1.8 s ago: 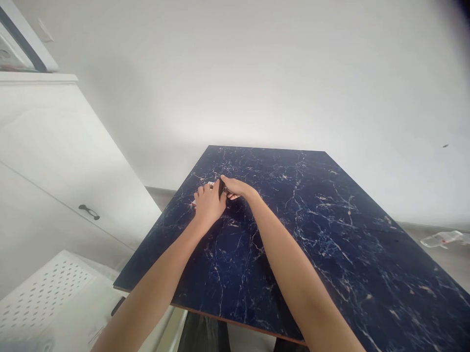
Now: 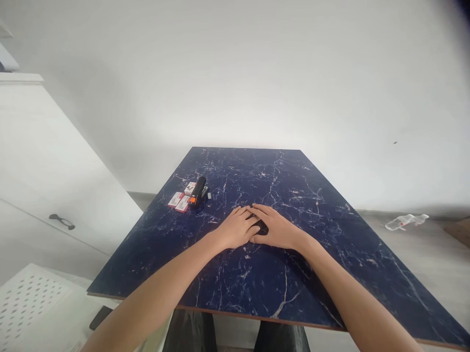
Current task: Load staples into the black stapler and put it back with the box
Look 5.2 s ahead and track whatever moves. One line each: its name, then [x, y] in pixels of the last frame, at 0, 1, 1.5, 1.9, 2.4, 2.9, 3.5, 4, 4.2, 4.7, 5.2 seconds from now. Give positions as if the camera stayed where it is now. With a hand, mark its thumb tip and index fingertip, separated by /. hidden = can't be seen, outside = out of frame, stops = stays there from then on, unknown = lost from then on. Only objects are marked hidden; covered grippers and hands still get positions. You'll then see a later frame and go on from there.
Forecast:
black stapler with orange button: [198, 192] [198, 192] [198, 190] [199, 188] [237, 210] [240, 212] [238, 210] [240, 213] [239, 213] [238, 219] [240, 214]
white staple box with black print: [190, 188] [190, 188] [191, 186] [192, 184] [239, 200] stops
silver strip of staples: [209, 196] [209, 196] [209, 196] [209, 196] [209, 196] [209, 196] [246, 225] [266, 205] [259, 212] [258, 215] [265, 210]
left hand: [258, 227]/[263, 218] [258, 227]/[264, 217] [219, 191]/[219, 187] [201, 196]/[198, 185] [237, 222]/[243, 203] [235, 215]/[237, 196] [236, 214]/[231, 210] [237, 216]/[237, 210] [237, 216]/[236, 210] [234, 221]/[235, 215] [235, 216]/[235, 211]
right hand: [252, 239]/[248, 207] [252, 238]/[248, 206] [252, 233]/[250, 206] [251, 231]/[248, 209] [255, 219]/[250, 206] [251, 216]/[252, 215] [251, 227]/[250, 227] [269, 207]/[264, 203] [264, 211]/[261, 213] [262, 215]/[259, 211] [266, 210]/[268, 211]

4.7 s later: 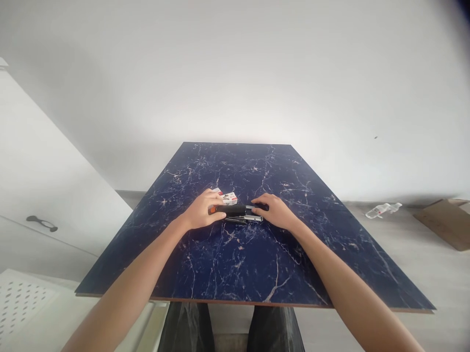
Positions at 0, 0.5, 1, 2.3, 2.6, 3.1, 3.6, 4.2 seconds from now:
silver strip of staples: [250, 207] [257, 202] [251, 205] [250, 206] [261, 198] [261, 194] [262, 200] [261, 199]
right hand: [254, 207]/[251, 203] [259, 202]/[260, 203] [257, 203]/[254, 205] [255, 204]/[251, 206] [260, 198]/[256, 195] [259, 199]/[257, 192] [262, 203]/[257, 198] [258, 204]/[256, 200]

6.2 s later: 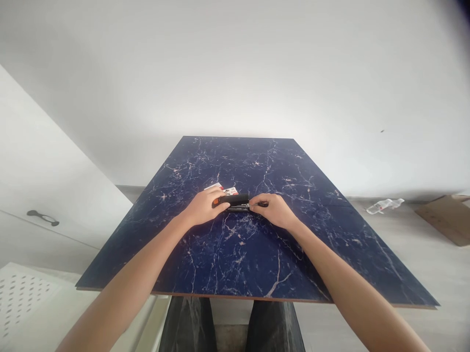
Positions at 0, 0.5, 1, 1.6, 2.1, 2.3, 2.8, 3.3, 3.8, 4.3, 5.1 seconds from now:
black stapler with orange button: [234, 200] [235, 201] [235, 201] [237, 200] [237, 200] [237, 200] [231, 204] [232, 202] [241, 204] stops
red and white staple box: hidden hidden hidden [209, 199] [209, 199] [209, 199] [209, 199] [209, 199] [209, 199] [213, 198] [220, 215]
silver strip of staples: [250, 204] [251, 204] [259, 194] [247, 208] [252, 203] [251, 205] hidden hidden hidden hidden hidden
left hand: [229, 203]/[228, 199] [229, 203]/[229, 198] [231, 202]/[234, 191] [248, 210]/[250, 206] [231, 196]/[234, 194] [229, 196]/[232, 195] [222, 211]/[223, 200] [223, 212]/[227, 195] [243, 220]/[245, 200] [220, 206]/[219, 189] [216, 229]/[228, 205]
right hand: [253, 207]/[249, 206] [254, 205]/[250, 204] [259, 194]/[258, 192] [249, 208]/[248, 209] [260, 202]/[256, 203] [256, 205]/[251, 207] [261, 206]/[260, 205] [251, 220]/[248, 212] [256, 208]/[253, 204] stops

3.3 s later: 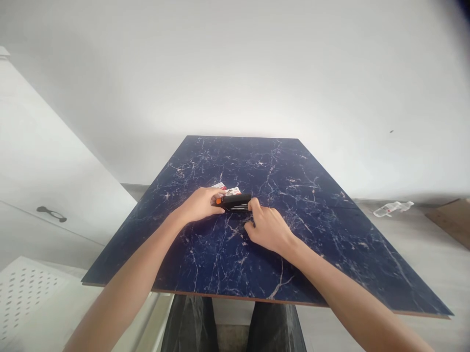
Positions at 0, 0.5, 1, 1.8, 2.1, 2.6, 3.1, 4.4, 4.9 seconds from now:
black stapler with orange button: [234, 201] [244, 204] [246, 204] [245, 204] [245, 203] [245, 206] [246, 206] [322, 176] [339, 186]
white staple box with black print: [233, 192] [233, 192] [233, 194] [235, 195] [236, 194] [235, 193] [235, 193] [308, 182] [320, 181]
red and white staple box: [212, 198] [212, 198] [216, 197] [223, 215] [223, 217] [234, 214] [234, 216] hidden [325, 194]
left hand: [225, 212]/[229, 194] [245, 220]/[247, 200] [222, 205]/[222, 189] [218, 228]/[230, 205] [221, 233]/[235, 202] [239, 232]/[243, 202] [232, 200]/[236, 193] [314, 201]/[309, 169] [268, 189]/[262, 170]
right hand: [254, 221]/[251, 212] [258, 208]/[255, 204] [258, 210]/[255, 207] [256, 210]/[253, 207] [256, 210]/[253, 207] [255, 215]/[252, 208] [256, 212]/[252, 209] [317, 184]/[321, 180] [299, 177]/[305, 160]

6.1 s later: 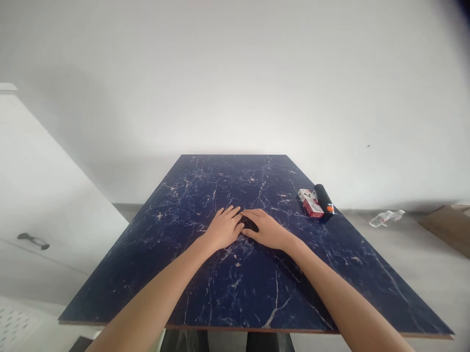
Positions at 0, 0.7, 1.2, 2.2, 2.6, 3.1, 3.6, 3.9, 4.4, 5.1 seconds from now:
black stapler with orange button: [324, 200] [324, 200] [320, 192] [183, 201] [190, 199] [198, 194] [194, 192] [194, 190] [190, 190] [192, 195]
white staple box with black print: [306, 197] [306, 197] [306, 194] [178, 195] [178, 194] [176, 193] hidden hidden hidden hidden
left hand: [244, 223]/[245, 213] [244, 223]/[245, 213] [198, 202]/[201, 202] [172, 192]/[175, 194] [185, 193]/[183, 194] [192, 205]/[204, 195] [189, 199]/[201, 192] [185, 200]/[199, 191] [191, 194]/[187, 186] [191, 200]/[188, 186]
right hand: [244, 229]/[239, 214] [255, 215]/[249, 208] [317, 200]/[326, 194] [190, 192]/[193, 191] [192, 183]/[188, 189] [205, 183]/[202, 183] [205, 183]/[204, 184] [206, 183]/[204, 185] [208, 172]/[203, 180] [192, 189]/[197, 199]

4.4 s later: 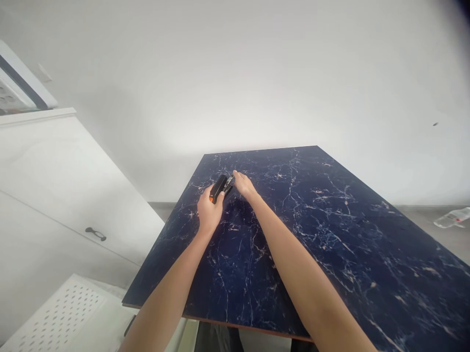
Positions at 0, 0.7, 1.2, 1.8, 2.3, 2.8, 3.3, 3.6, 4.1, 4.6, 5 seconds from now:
black stapler with orange button: [219, 189] [221, 194] [208, 199] [214, 194] [210, 194] [213, 197] stops
red and white staple box: hidden hidden [198, 208] [222, 209] [224, 216] stops
left hand: [221, 193]/[216, 185] [221, 199]/[217, 185] [198, 209]/[196, 204] [213, 192]/[211, 187] [214, 202]/[212, 193] [215, 203]/[215, 191] [204, 197]/[202, 207] [205, 191]/[202, 193] [227, 222]/[240, 220] [288, 235]/[291, 225] [286, 239]/[290, 232]
right hand: [235, 171]/[230, 178] [220, 187]/[226, 197] [213, 196]/[217, 202] [228, 179]/[227, 182] [222, 194]/[220, 194] [220, 200]/[221, 200] [249, 194]/[246, 192] [288, 215]/[281, 210] [282, 224]/[274, 219] [279, 248]/[266, 211] [276, 257]/[265, 214]

